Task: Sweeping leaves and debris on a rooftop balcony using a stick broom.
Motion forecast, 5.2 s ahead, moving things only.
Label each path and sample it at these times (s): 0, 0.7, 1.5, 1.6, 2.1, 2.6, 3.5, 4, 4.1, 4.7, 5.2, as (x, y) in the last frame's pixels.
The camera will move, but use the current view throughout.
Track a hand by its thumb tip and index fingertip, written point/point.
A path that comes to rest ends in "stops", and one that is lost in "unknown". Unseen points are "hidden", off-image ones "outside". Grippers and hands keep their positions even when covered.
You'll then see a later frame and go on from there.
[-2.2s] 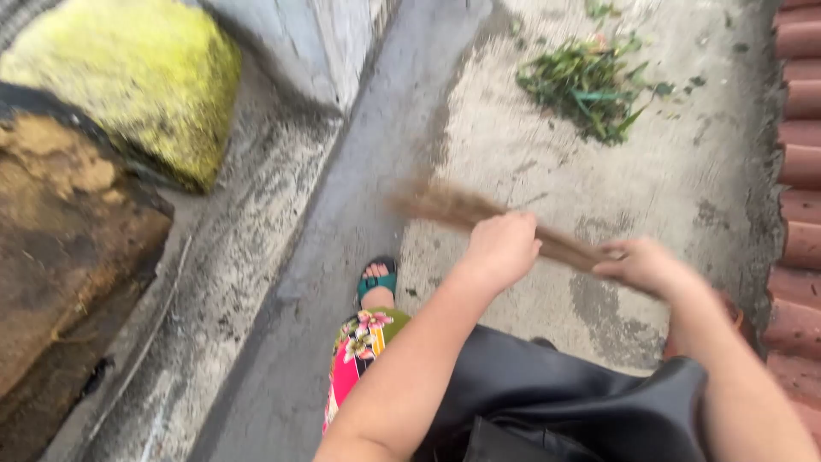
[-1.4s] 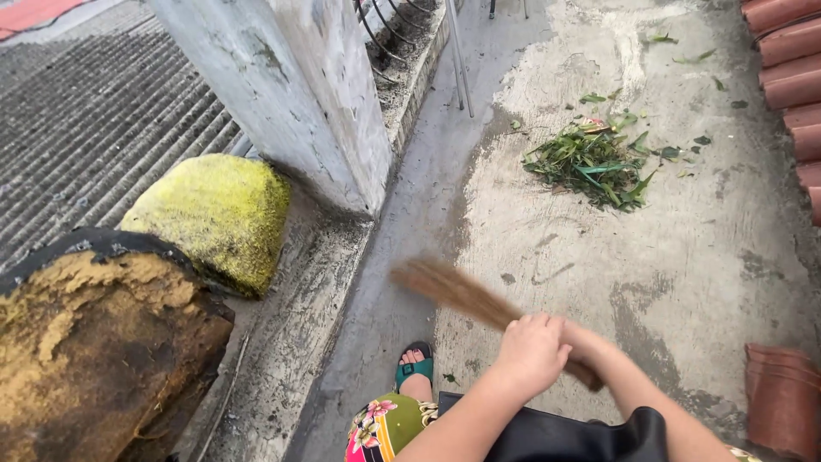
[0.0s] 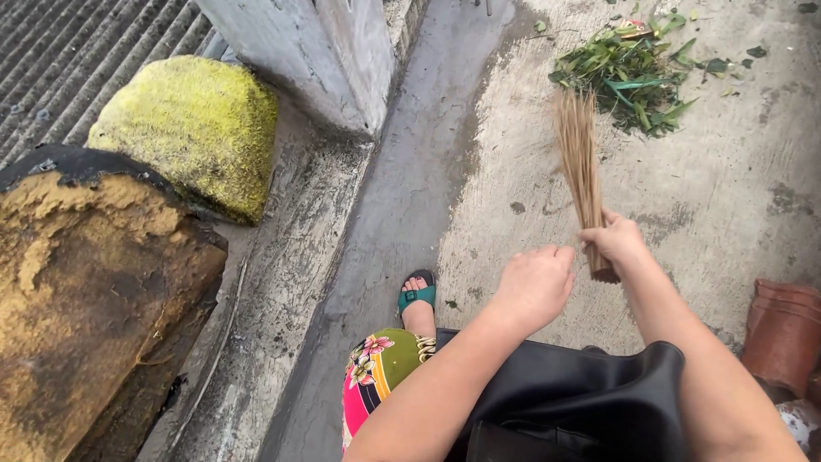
stick broom: (584, 180) (521, 189) (505, 121) (500, 123) (486, 133) (515, 86) outside outside outside outside outside
single thin broom stick: hidden hidden hidden hidden hidden (572, 128) (654, 28) outside outside hidden outside
left hand: (570, 273)/(564, 266) (566, 239)/(512, 239) (519, 145)/(504, 146) (514, 143)/(486, 142) (492, 159)/(472, 162) (527, 128)/(513, 130) outside outside outside outside outside
right hand: (572, 238)/(597, 210) (527, 280)/(547, 245) (625, 166)/(625, 155) (603, 169)/(606, 151) (586, 157)/(591, 166) (594, 79)/(597, 74) outside outside outside unknown

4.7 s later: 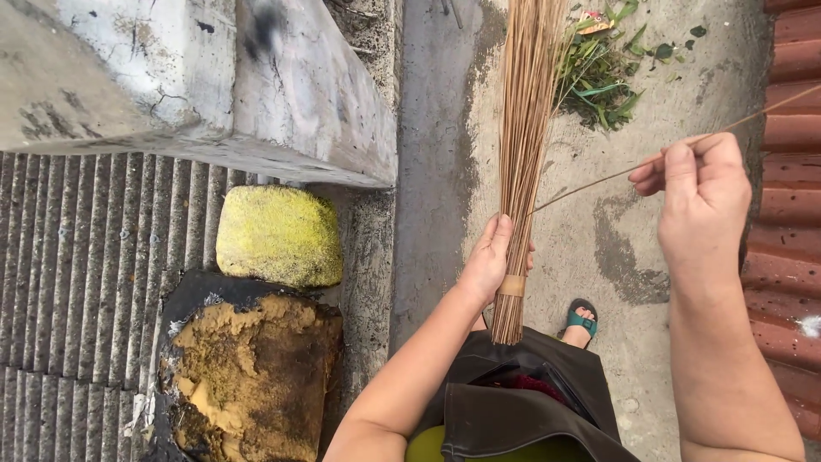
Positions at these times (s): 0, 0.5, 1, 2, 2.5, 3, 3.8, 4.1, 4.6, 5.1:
stick broom: (522, 160) (527, 179) (520, 162) (581, 35) (576, 47) (501, 11) outside outside outside outside
single thin broom stick: (673, 151) (617, 143) hidden hidden hidden hidden hidden hidden hidden hidden
folded metal drying rack: (452, 12) (452, 12) (452, 12) (452, 12) (452, 12) (452, 12) (452, 12) outside outside outside
left hand: (508, 216)/(523, 223) (495, 251)/(517, 254) (521, 203)/(526, 215) (605, 68)/(577, 85) (475, 94)/(468, 104) (416, 27)/(411, 44) outside outside outside outside
right hand: (680, 141)/(672, 155) (588, 158)/(589, 163) (523, 192)/(524, 197) (589, 87)/(593, 83) (571, 64)/(567, 78) (503, 33)/(506, 43) outside outside outside outside

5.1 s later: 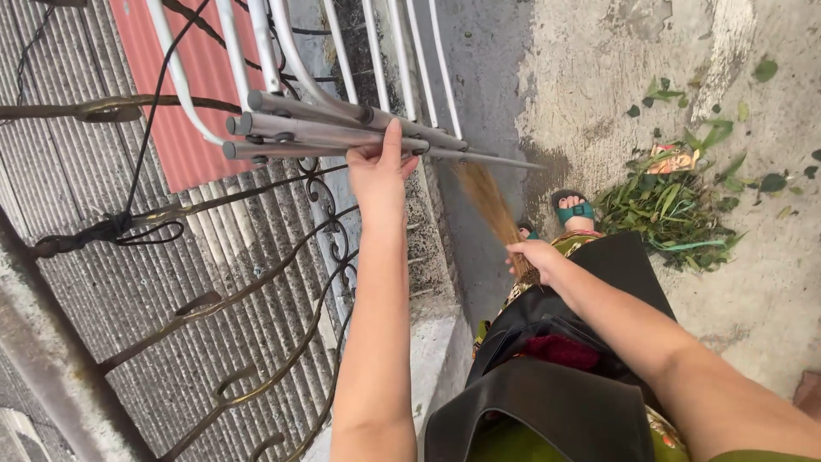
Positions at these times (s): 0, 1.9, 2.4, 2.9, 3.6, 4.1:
stick broom: (498, 218) (515, 145) (619, 42) outside (687, 1) outside
folded metal drying rack: (340, 90) outside stops
left hand: (392, 118)/(381, 141) (290, 48)/(256, 3) unknown
right hand: (507, 246)/(515, 243) (519, 190)/(532, 172) (591, 82)/(601, 77) (516, 23)/(521, 30) (659, 22)/(656, 31) outside

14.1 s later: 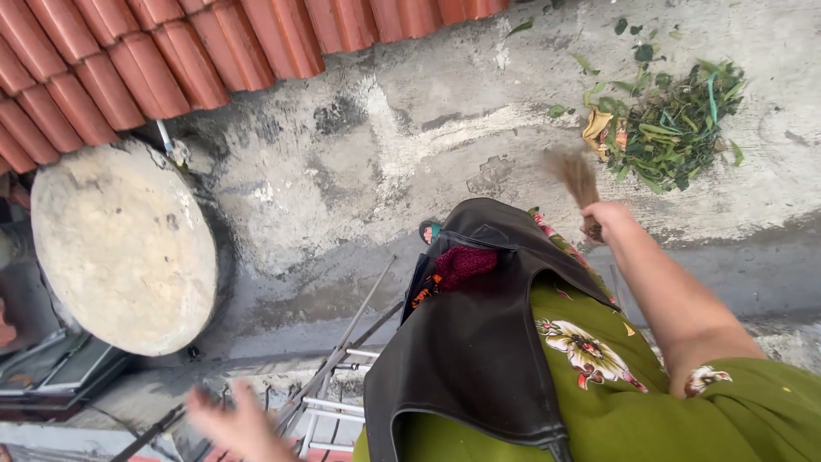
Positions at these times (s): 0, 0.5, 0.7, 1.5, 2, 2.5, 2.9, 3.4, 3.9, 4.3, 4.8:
stick broom: (582, 193) (559, 138) (544, 111) (552, 84) (581, 54) (600, 24) (669, 13) (671, 61) (659, 94) (586, 136) (553, 112)
crumpled yellow scrap: (597, 128) (568, 75) (569, 55) (664, 58) (664, 58) (664, 58) (664, 58) (714, 13) (779, 25) outside outside
left hand: (263, 361)/(217, 365) (376, 324)/(362, 318) (356, 315)/(347, 308) (335, 207)/(329, 206) (321, 185)/(315, 182) (352, 192)/(343, 186) (394, 194)/(386, 189) (410, 186)/(402, 179) (358, 174)/(351, 167) (348, 156)/(344, 148) (348, 154)/(344, 146)
right hand: (580, 214)/(587, 214) (555, 169)/(555, 168) (528, 148)/(537, 144) (527, 119)/(547, 115) (561, 91)/(571, 90) (592, 69)/(594, 73) (648, 50)/(649, 52) (642, 94)/(656, 99) (600, 120)/(620, 129) (566, 161)/(570, 165) (537, 148)/(551, 146)

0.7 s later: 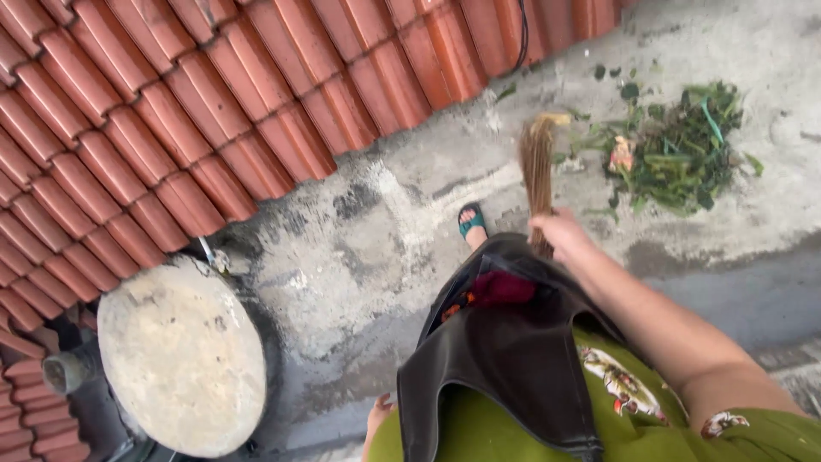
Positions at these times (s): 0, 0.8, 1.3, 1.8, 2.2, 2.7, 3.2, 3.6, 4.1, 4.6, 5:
stick broom: (539, 186) (540, 161) (562, 125) (572, 99) (635, 78) (648, 121) (646, 151) (586, 195) (548, 184) (592, 192) (603, 150)
crumpled yellow scrap: (552, 122) (646, 100) (646, 100) (646, 100) (646, 100) (679, 66) (742, 83) (640, 64) (640, 64) (640, 64) (654, 73)
left hand: (399, 399)/(389, 392) (362, 300)/(356, 297) (346, 285)/(340, 280) (375, 285)/(366, 278) (414, 282)/(405, 277) (427, 272)/(419, 265) (378, 268)/(371, 261) (366, 254)/(361, 246) (366, 251)/(361, 242) (363, 263)/(358, 253) (366, 242)/(362, 234)
right hand: (531, 223)/(539, 215) (523, 197)/(542, 187) (551, 161)/(560, 156) (575, 139)/(578, 140) (624, 114)/(626, 113) (629, 157)/(645, 154) (595, 186)/(617, 187) (572, 223)/(577, 223) (539, 221)/(553, 213) (552, 221)/(578, 220) (567, 194)/(592, 188)

